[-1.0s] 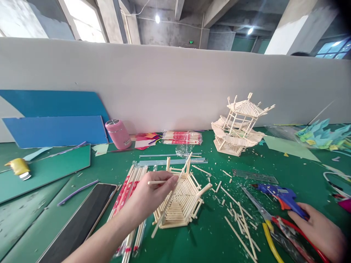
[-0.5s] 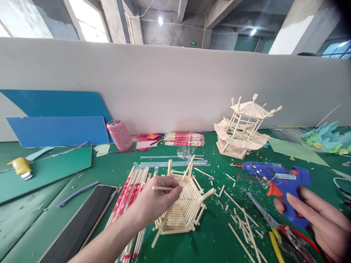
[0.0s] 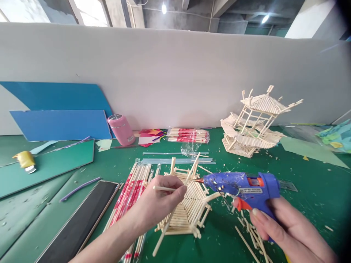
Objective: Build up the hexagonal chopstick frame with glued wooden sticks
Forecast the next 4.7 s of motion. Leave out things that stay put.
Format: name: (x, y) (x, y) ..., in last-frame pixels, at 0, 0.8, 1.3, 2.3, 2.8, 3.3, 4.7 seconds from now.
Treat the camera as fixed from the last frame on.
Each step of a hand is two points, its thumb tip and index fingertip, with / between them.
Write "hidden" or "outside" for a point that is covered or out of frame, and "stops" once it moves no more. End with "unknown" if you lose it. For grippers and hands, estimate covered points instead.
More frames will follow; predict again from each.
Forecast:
blue hot glue gun: (250, 189) (241, 186) (240, 184) (240, 184) (240, 183) (240, 183) hidden
right hand: (253, 213)/(246, 205) (246, 205)/(236, 191) (245, 205)/(236, 188) stops

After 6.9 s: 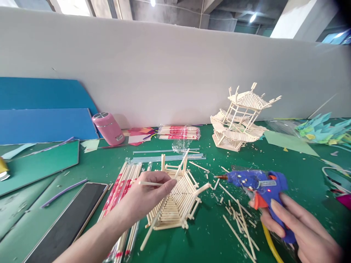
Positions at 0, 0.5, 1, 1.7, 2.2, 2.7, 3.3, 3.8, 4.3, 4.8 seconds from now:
thin wooden stick: (152, 183) (137, 172) (212, 182) (194, 173) (191, 175) (191, 177) stops
left hand: (176, 180)/(172, 197) (156, 179)/(161, 188) (176, 189)/(178, 198) (170, 175)/(172, 175) (176, 180)/(175, 184) (176, 180)/(175, 187) stops

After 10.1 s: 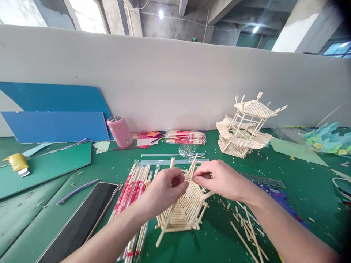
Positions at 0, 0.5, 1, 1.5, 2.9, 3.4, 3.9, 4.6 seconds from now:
thin wooden stick: (244, 243) (244, 243) (244, 243) (244, 243) (244, 243) (250, 250) (257, 247) (204, 239)
right hand: (197, 180)/(195, 187) (198, 180)/(194, 186) (197, 179)/(195, 186) (197, 179)/(195, 187) (261, 205)/(253, 194) (254, 245)/(248, 243) (256, 233)/(255, 240) (193, 206)/(198, 217)

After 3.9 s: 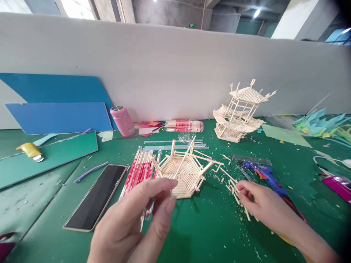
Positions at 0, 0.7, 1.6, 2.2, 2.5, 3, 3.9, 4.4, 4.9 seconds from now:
thin wooden stick: (241, 201) (199, 187) (197, 180) (195, 176) stops
right hand: (241, 193)/(241, 199) (191, 169)/(195, 178) (196, 176)/(194, 173) (194, 172)/(192, 169) stops

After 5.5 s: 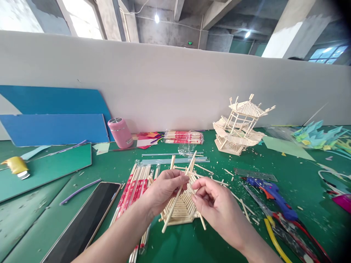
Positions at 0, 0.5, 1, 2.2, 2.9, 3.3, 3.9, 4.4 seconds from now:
right hand: (196, 197)/(192, 193) (238, 167)/(234, 165) (202, 174)/(195, 170) (195, 174)/(190, 178) (194, 174)/(190, 179) stops

